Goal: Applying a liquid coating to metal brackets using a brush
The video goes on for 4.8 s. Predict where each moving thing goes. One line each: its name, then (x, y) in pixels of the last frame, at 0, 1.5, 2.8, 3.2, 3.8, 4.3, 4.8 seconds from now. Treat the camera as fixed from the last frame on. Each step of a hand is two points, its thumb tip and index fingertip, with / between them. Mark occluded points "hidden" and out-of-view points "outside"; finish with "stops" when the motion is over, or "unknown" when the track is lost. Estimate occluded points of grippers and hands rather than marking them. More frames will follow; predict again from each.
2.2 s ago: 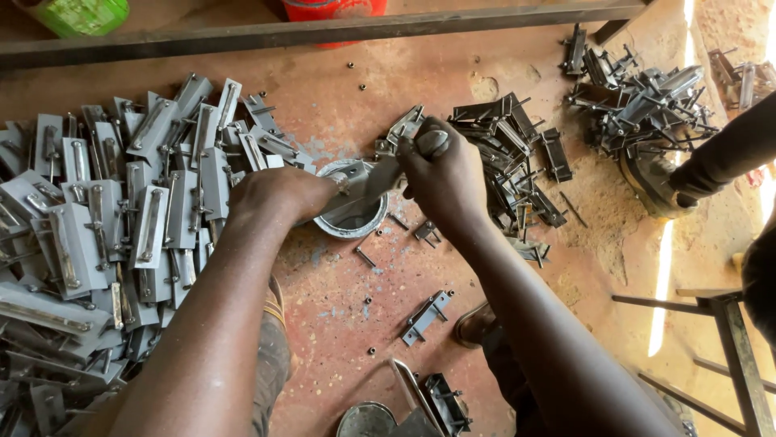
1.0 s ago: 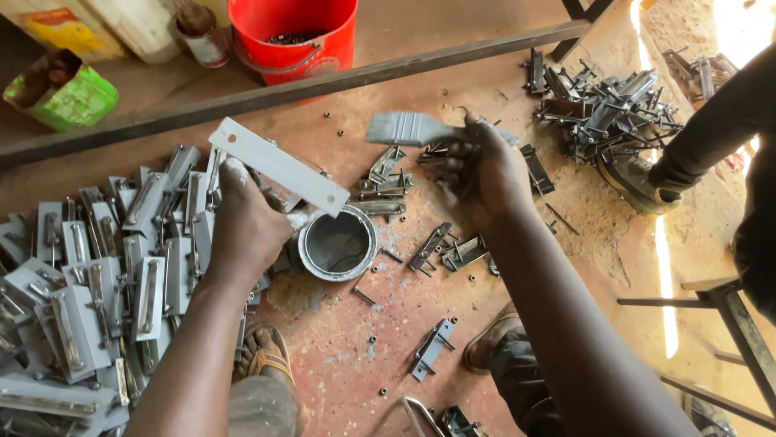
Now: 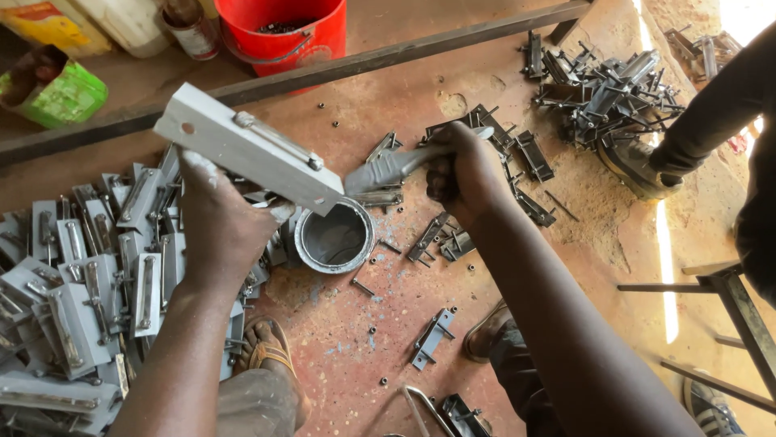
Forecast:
gray-coated paintbrush: (410, 160) (407, 153) (426, 136) (414, 140) (416, 141) (411, 142) (395, 163)
metal angle bracket: (249, 149) (265, 152) (275, 157) (282, 153) (264, 147) (262, 149) (267, 145)
left hand: (287, 187)/(200, 125) (299, 195)/(233, 146) (321, 187)/(236, 136) (318, 199)/(239, 141) (308, 190)/(203, 121) (299, 184)/(201, 126) (296, 185)/(223, 151)
right hand: (432, 135)/(432, 143) (432, 122)/(436, 142) (491, 83)/(446, 120) (444, 97)/(436, 133) (443, 117)/(442, 137) (429, 120)/(430, 138) (395, 140)/(402, 156)

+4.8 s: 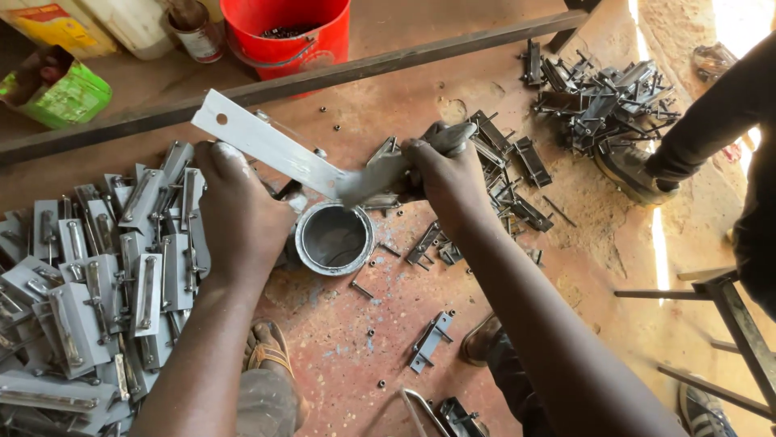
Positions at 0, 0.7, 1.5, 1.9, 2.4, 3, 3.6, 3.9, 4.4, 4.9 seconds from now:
gray-coated paintbrush: (398, 165) (404, 142) (429, 124) (444, 144) (457, 147) (404, 252) (416, 282) (414, 288) (451, 188) (462, 237)
metal angle bracket: (273, 146) (370, 207) (358, 199) (342, 186) (319, 159) (339, 195) (320, 198) (333, 198) (363, 191) (368, 195)
U-shaped bolt bar: (361, 291) (361, 291) (361, 291) (361, 291) (361, 291) (361, 291) (361, 291) (384, 258) (440, 176) (427, 188)
left hand: (300, 185)/(229, 151) (347, 246)/(339, 194) (351, 238)/(326, 191) (353, 235)/(313, 183) (349, 195)/(292, 170) (333, 224)/(308, 190) (341, 241)/(292, 194) (349, 239)/(309, 196) (363, 234)/(337, 194) (360, 237)/(339, 195)
right hand: (398, 143)/(405, 158) (412, 117)/(423, 134) (448, 98)/(455, 114) (455, 90)/(456, 126) (428, 150)/(431, 152) (405, 257)/(409, 262) (389, 272)/(381, 255) (377, 274)/(382, 267) (455, 202)/(454, 198) (428, 182)/(422, 182)

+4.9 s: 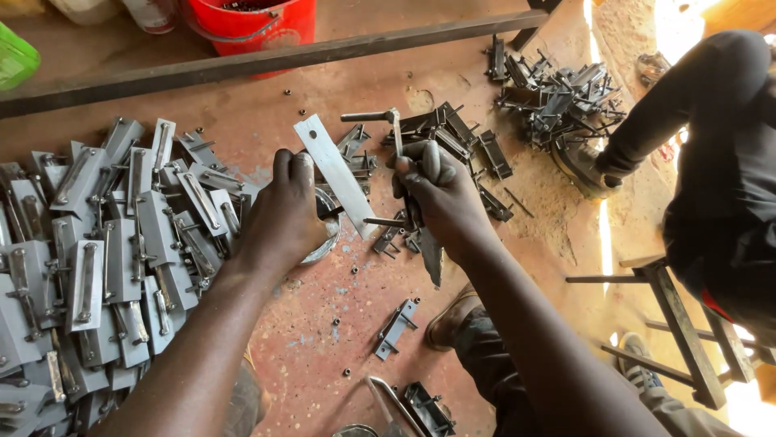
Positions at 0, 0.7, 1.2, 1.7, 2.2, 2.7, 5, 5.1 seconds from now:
gray-coated paintbrush: (430, 218) (415, 220) (411, 224) (401, 228) (402, 224) (398, 224) hidden hidden
metal angle bracket: (336, 176) (340, 185) (337, 190) (329, 191) (337, 191) (348, 200) hidden outside
U-shaped bolt bar: (398, 164) (377, 172) (372, 178) (364, 186) (369, 190) (370, 210) hidden outside
left hand: (328, 220)/(305, 175) (321, 228)/(306, 182) (316, 228)/(307, 182) (311, 229)/(299, 188) (311, 231)/(304, 186) (321, 236)/(315, 190) unknown
right hand: (398, 162)/(392, 163) (376, 172)/(375, 173) (375, 186)/(370, 176) (364, 195)/(357, 183) (361, 175)/(358, 152) (345, 177)/(341, 153) outside outside

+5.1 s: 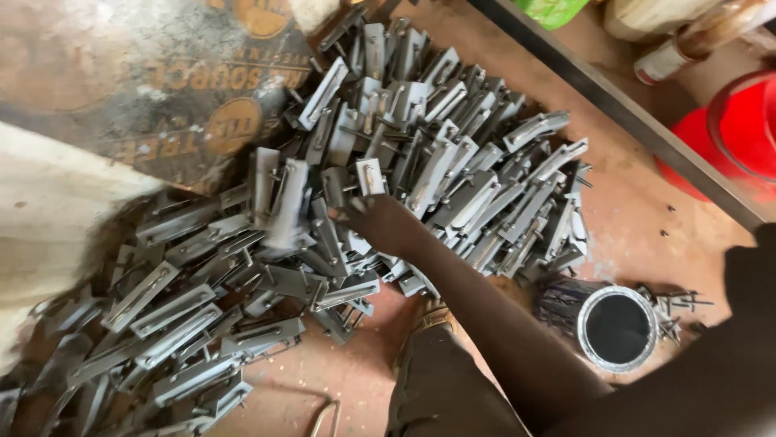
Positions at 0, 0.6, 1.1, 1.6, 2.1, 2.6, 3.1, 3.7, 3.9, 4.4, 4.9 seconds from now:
gray-coated paintbrush: hidden (574, 385) (574, 411) outside outside outside outside outside outside outside outside
metal angle bracket: (626, 395) (626, 395) (632, 395) outside outside outside outside outside outside outside outside
U-shaped bolt bar: hidden hidden (564, 364) (632, 347) (685, 330) (672, 326) (660, 322) (680, 362) (652, 370) (542, 389) (542, 389)
left hand: outside outside outside outside/(754, 414) outside outside outside/(775, 369) outside/(759, 325) outside outside outside
right hand: (339, 225)/(346, 217) (558, 376)/(560, 391) (595, 375)/(595, 392) (711, 431)/(704, 433) outside outside outside outside outside outside outside

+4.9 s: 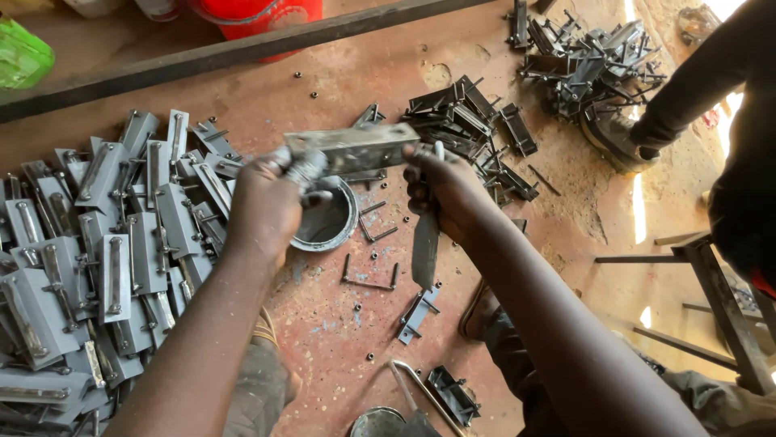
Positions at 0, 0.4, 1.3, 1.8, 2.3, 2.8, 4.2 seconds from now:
gray-coated paintbrush: (428, 218) (346, 207) (338, 197) (369, 181) (391, 125) (410, 119) (414, 116)
metal angle bracket: (352, 149) (229, 96) (191, 72) (221, 77) (342, 152) (382, 163) (343, 130)
left hand: (325, 156)/(325, 157) (199, 112)/(216, 104) (168, 97)/(190, 81) (194, 98)/(207, 93) (303, 160)/(304, 149) (339, 164)/(343, 157) (298, 149)/(307, 142)
right hand: (405, 148)/(408, 158) (336, 192)/(349, 207) (327, 197)/(327, 195) (396, 155)/(386, 178) (420, 111)/(418, 128) (431, 103)/(434, 118) (429, 97)/(435, 108)

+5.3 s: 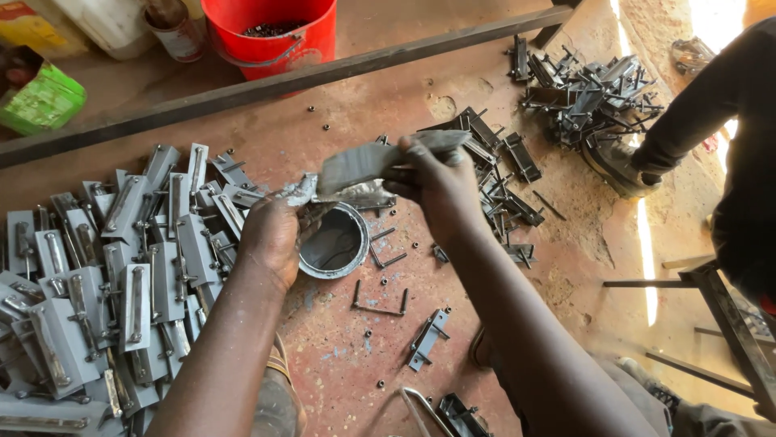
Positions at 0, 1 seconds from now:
gray-coated paintbrush: (390, 158) (454, 151)
metal angle bracket: (346, 192) (338, 177)
left hand: (312, 178)/(315, 180) (284, 192)/(291, 183)
right hand: (403, 140)/(408, 147) (461, 131)/(468, 135)

